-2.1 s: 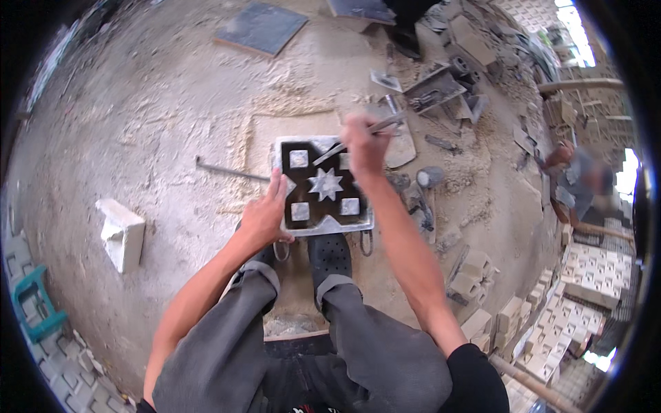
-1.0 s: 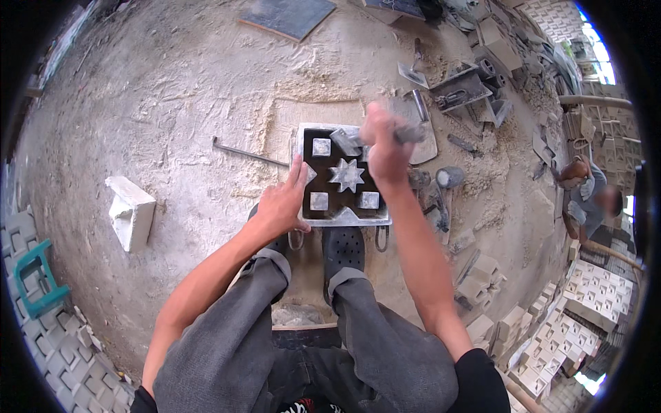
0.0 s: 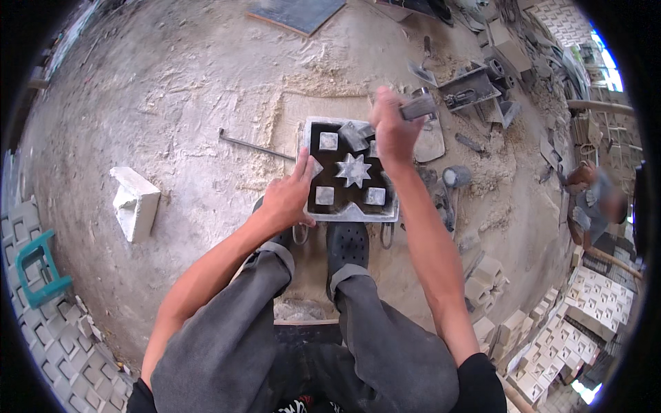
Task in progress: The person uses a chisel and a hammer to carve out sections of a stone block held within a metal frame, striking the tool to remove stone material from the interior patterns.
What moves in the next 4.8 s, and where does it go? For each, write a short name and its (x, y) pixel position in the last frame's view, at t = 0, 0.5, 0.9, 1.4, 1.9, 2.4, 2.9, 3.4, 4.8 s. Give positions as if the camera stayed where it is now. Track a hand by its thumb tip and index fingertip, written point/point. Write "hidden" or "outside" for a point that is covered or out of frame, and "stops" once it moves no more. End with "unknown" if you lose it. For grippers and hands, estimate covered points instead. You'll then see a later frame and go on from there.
flat-headed metal chisel: (387, 119) (402, 124) (403, 140) (387, 119) (383, 145) (371, 123) (392, 122) (380, 151) (375, 98)
left hand: (309, 226)/(307, 156) (308, 226)/(306, 158) (308, 227)/(306, 158) (306, 226)/(305, 158) (309, 226)/(308, 158) (312, 227)/(311, 158) (308, 227)/(305, 159) (311, 228)/(310, 158) (342, 217)/(302, 157)
right hand: (382, 87)/(384, 117) (408, 89)/(393, 121) (421, 105)/(403, 136) (385, 87)/(373, 113) (378, 115)/(371, 141) (360, 97)/(361, 124) (380, 97)/(373, 120) (371, 122)/(363, 141) (333, 89)/(338, 107)

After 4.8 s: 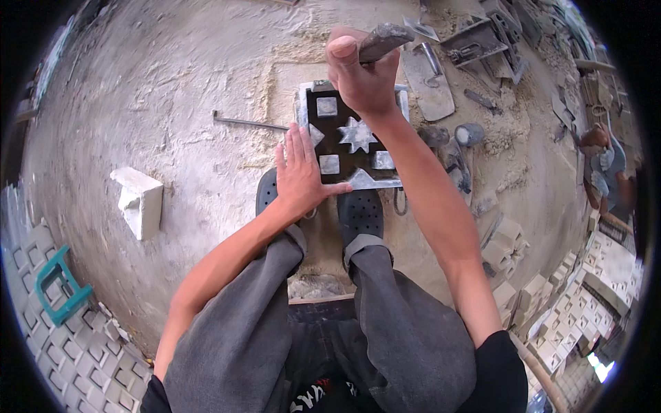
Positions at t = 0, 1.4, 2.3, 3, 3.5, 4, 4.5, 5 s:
flat-headed metal chisel: (364, 54) (354, 62) (386, 90) (380, 95) (377, 83) (364, 106) (385, 96) (353, 103)
right hand: (311, 48)/(324, 69) (327, 48)/(348, 76) (373, 72)/(377, 94) (353, 81)/(367, 104) (351, 79)/(374, 99) (326, 113)/(353, 117) (357, 78)/(372, 111) (324, 83)/(345, 109)

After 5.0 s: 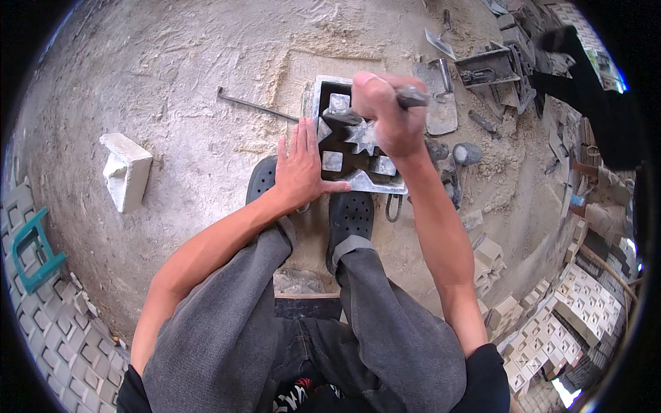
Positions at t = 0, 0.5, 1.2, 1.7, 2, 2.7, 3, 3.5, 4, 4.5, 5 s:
flat-headed metal chisel: (380, 105) (376, 111) (370, 115) (382, 126) (396, 138) (411, 180) (405, 188) (414, 178) (417, 183) (434, 189) (486, 184)
right hand: (357, 79)/(369, 110) (359, 84)/(370, 111) (366, 75)/(361, 112) (382, 83)/(376, 119) (398, 103)/(383, 137) (393, 168)/(405, 187) (379, 195)/(403, 198) (400, 160)/(411, 184) (424, 159)/(419, 185) (436, 162)/(434, 191) (527, 165)/(508, 196)

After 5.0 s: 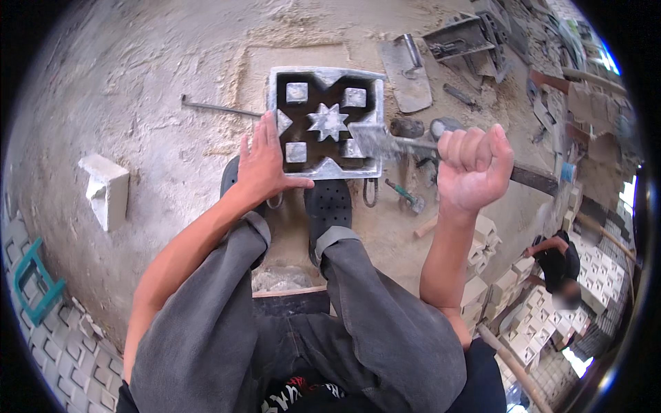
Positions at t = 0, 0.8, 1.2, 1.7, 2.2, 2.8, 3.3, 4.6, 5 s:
flat-headed metal chisel: (454, 156) (393, 111) (403, 113) (413, 130) (424, 155) (429, 135) (417, 147) (423, 130) (435, 164)
right hand: (500, 129)/(482, 166) (384, 80)/(378, 112) (390, 81)/(388, 112) (382, 114)/(392, 140) (447, 142)/(427, 159) (457, 100)/(432, 142) (429, 109)/(421, 148) (435, 84)/(436, 124) (490, 133)/(470, 174)

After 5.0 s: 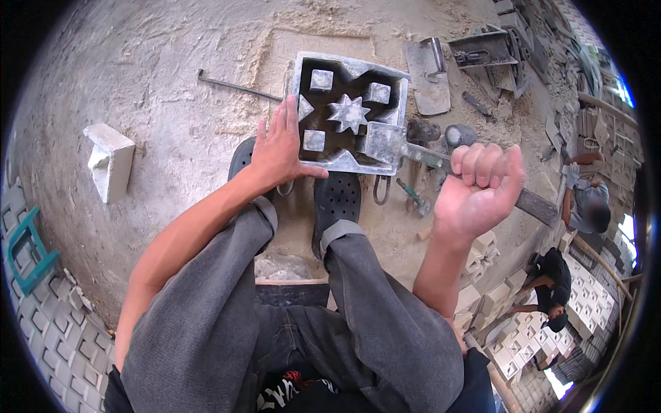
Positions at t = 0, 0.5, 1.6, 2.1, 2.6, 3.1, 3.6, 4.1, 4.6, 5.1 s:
flat-headed metal chisel: (461, 170) (420, 163) (406, 155) (464, 205) (441, 178) (435, 186) (416, 179) (398, 188) (341, 200) (330, 194)
left hand: (324, 175)/(288, 98) (324, 175)/(288, 98) (323, 173)/(289, 96) (319, 174)/(288, 97) (318, 174)/(285, 97) (312, 179)/(286, 95) (304, 180)/(287, 99) (277, 169)/(294, 98) stops
right hand: (517, 150)/(492, 185) (457, 129)/(442, 170) (396, 127)/(392, 152) (487, 247)/(452, 213) (453, 187)/(431, 185) (428, 162)/(427, 192) (423, 159)/(427, 187) (459, 178)/(436, 218) (340, 195)/(352, 221) (308, 205)/(338, 215)

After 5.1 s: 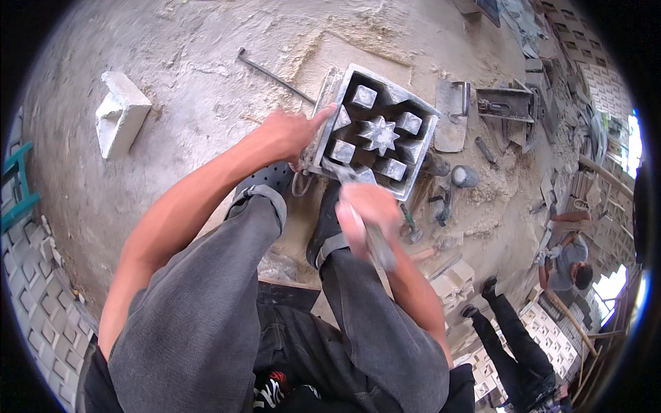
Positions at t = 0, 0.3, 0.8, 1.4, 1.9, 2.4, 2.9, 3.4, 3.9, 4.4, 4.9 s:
flat-headed metal chisel: (362, 209) (381, 218) (370, 194) (407, 157) (393, 153) (407, 178) (408, 185) (407, 173) (432, 172) (425, 196) (404, 176)
right hand: (339, 214)/(363, 229) (369, 205)/(376, 220) (344, 173)/(353, 191) (399, 137)/(394, 159) (380, 127)/(377, 149) (403, 150)/(403, 178) (404, 167)/(406, 187) (381, 167)/(401, 181) (408, 151)/(412, 173) (430, 158)/(411, 184) (395, 146)/(393, 172)

